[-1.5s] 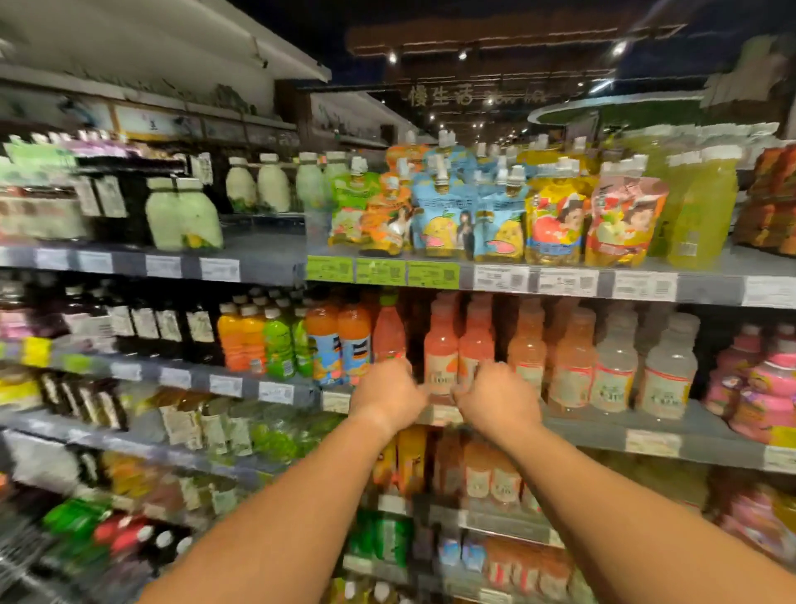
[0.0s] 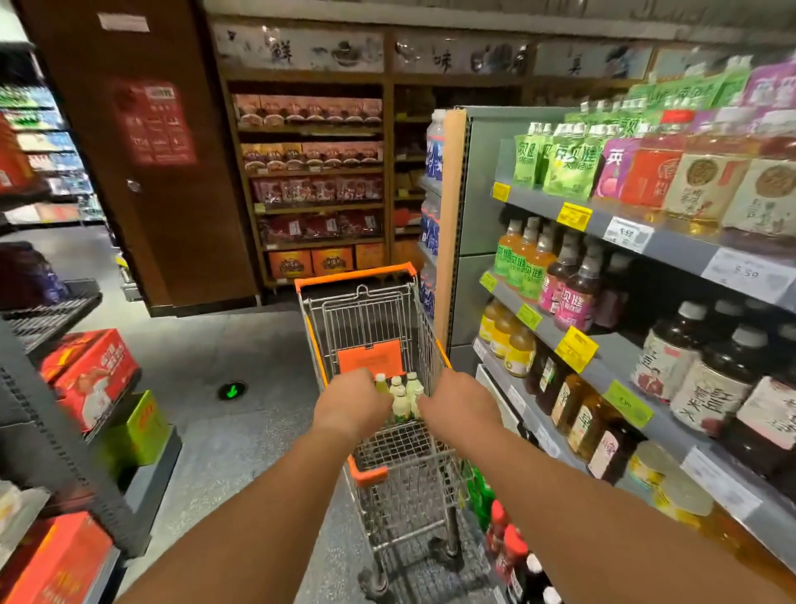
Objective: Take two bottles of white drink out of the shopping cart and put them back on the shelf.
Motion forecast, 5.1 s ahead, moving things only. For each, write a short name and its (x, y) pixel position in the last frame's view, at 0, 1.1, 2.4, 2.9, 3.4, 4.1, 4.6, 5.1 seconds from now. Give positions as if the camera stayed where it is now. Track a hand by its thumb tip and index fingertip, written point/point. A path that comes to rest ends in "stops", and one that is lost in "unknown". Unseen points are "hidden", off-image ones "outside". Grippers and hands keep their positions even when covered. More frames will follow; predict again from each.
white drink bottle: (400, 405) (400, 405) (396, 403) (391, 372) (400, 279) (515, 198) (781, 279) hidden
white drink bottle: (417, 403) hidden (410, 400) (407, 372) (424, 288) (569, 214) outside hidden
left hand: (382, 397)/(375, 403) (398, 320)/(393, 322) (404, 401)/(393, 397) (398, 373)/(389, 368) (408, 280)/(404, 274) (532, 185)/(533, 181) outside unknown
right hand: (425, 394)/(438, 390) (405, 320)/(414, 317) (403, 404)/(414, 396) (398, 375)/(410, 367) (411, 287)/(433, 280) (539, 198)/(630, 169) outside unknown

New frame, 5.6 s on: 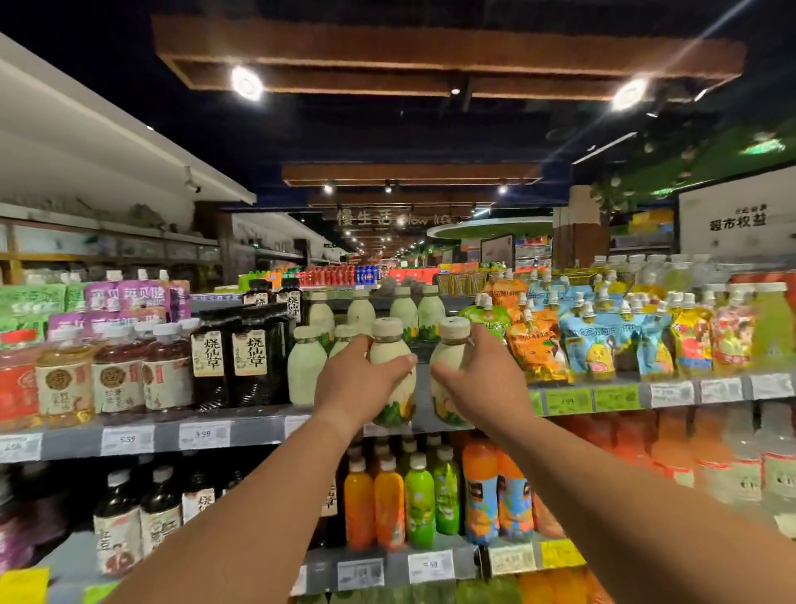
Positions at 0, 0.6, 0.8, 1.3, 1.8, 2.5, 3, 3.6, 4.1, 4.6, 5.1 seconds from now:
white drink bottle: (391, 372) (406, 353) (402, 348) (404, 345) hidden hidden hidden hidden hidden hidden hidden
white drink bottle: (453, 370) (439, 352) (433, 347) (434, 341) (417, 331) hidden hidden hidden hidden hidden hidden
left hand: (416, 352)/(390, 350) (420, 339)/(392, 332) (416, 338)/(390, 332) (424, 339)/(390, 333) (408, 320)/(375, 300) unknown
right hand: (433, 362)/(451, 335) (430, 348)/(450, 331) (421, 341)/(442, 330) (422, 340)/(447, 326) (411, 329)/(423, 313) outside outside outside outside outside outside

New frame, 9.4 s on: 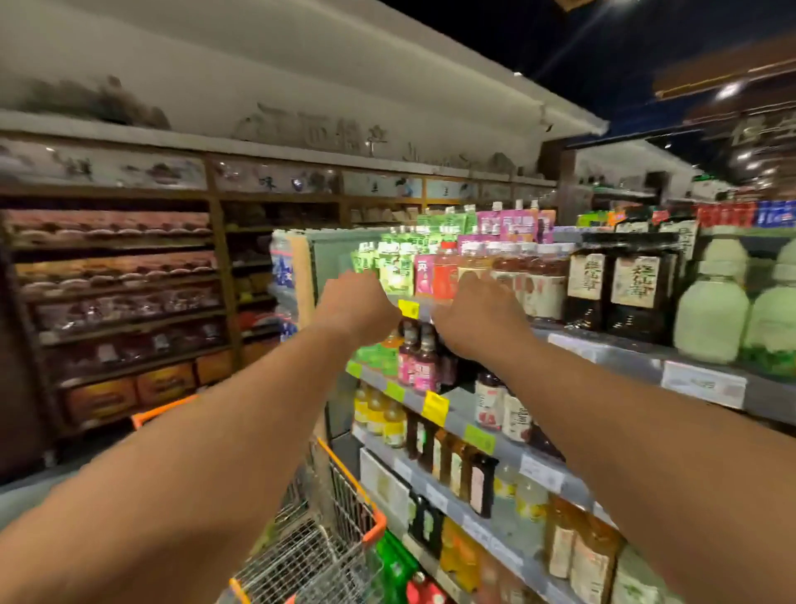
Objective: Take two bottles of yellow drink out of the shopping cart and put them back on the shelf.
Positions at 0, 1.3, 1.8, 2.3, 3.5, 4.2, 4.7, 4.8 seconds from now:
yellow drink bottle: hidden (250, 523) (250, 523) (250, 523) (250, 377) (342, 315) (483, 314) (525, 339)
yellow drink bottle: hidden (267, 517) (267, 517) (266, 513) (271, 377) (370, 316) (529, 329) (595, 359)
left hand: (393, 311)/(374, 301) (250, 463)/(241, 471) (254, 481)/(246, 487) (256, 512)/(246, 514) (253, 371)/(247, 374) (342, 290)/(343, 294) (493, 275)/(499, 282) (543, 292)/(540, 303)
right hand: (436, 307)/(462, 289) (270, 456)/(290, 449) (263, 472)/(276, 465) (259, 507)/(264, 508) (257, 374)/(272, 368) (350, 296)/(374, 290) (495, 284)/(545, 273) (552, 298)/(627, 290)

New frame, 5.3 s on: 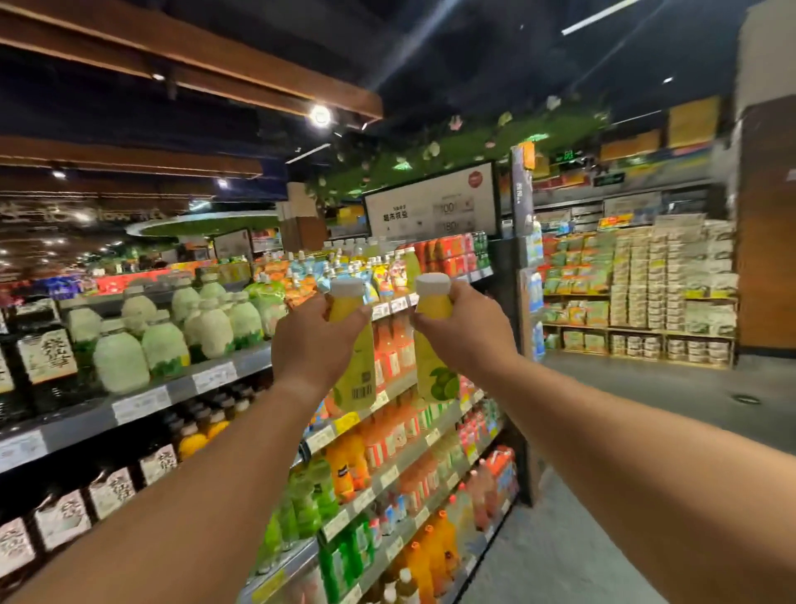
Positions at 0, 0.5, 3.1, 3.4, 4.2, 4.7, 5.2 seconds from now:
yellow drink bottle: (352, 345) (470, 343) (416, 269) (424, 266) (457, 255) hidden hidden
yellow drink bottle: (435, 339) (526, 342) (426, 265) (433, 263) (462, 253) hidden hidden
left hand: (366, 300)/(341, 327) (489, 311)/(468, 323) (414, 255)/(400, 253) (420, 246)/(408, 245) (451, 288)/(438, 286) (562, 396)/(563, 411) (493, 501)/(491, 531)
right hand: (411, 308)/(433, 295) (507, 317)/(523, 313) (417, 255)/(419, 252) (425, 245)/(424, 239) (448, 275)/(435, 271) (530, 376)/(506, 380) (460, 472)/(421, 477)

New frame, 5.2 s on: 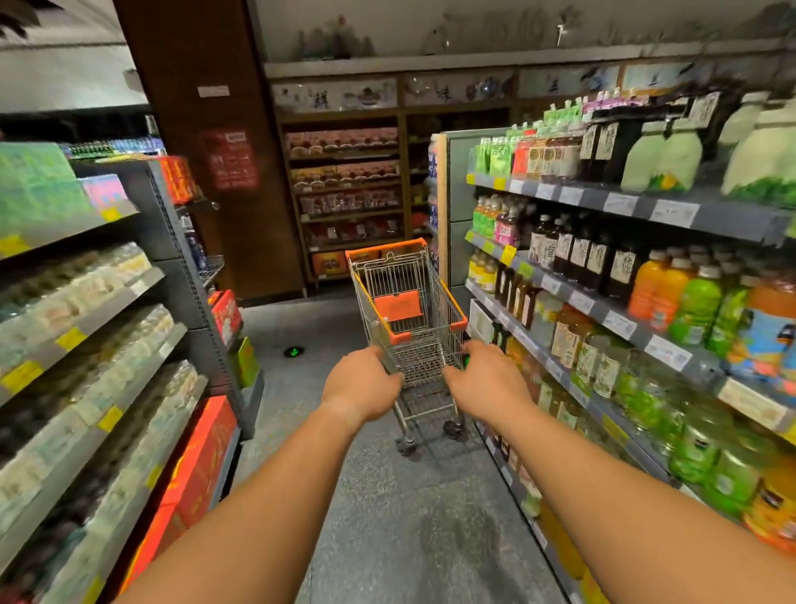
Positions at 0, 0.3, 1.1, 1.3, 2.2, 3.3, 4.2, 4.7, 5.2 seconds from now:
yellow drink bottle: hidden (379, 330) (379, 330) (379, 330) (377, 324) (380, 263) (440, 200) (517, 191) (581, 194)
yellow drink bottle: hidden hidden (385, 334) (385, 334) (385, 334) (392, 269) (474, 208) (538, 197) (594, 203)
left hand: (402, 371)/(386, 359) (414, 315)/(404, 316) (393, 275)/(385, 278) (394, 279)/(387, 281) (383, 324)/(379, 327) (384, 265)/(381, 266) (451, 190)/(450, 194) (526, 168)/(536, 163) (576, 151)/(617, 160)
right hand: (446, 364)/(464, 343) (444, 312)/(454, 309) (404, 273)/(412, 272) (399, 277)/(406, 276) (386, 324)/(390, 323) (387, 266)/(393, 264) (460, 192)/(477, 190) (525, 173)/(537, 175) (576, 159)/(606, 164)

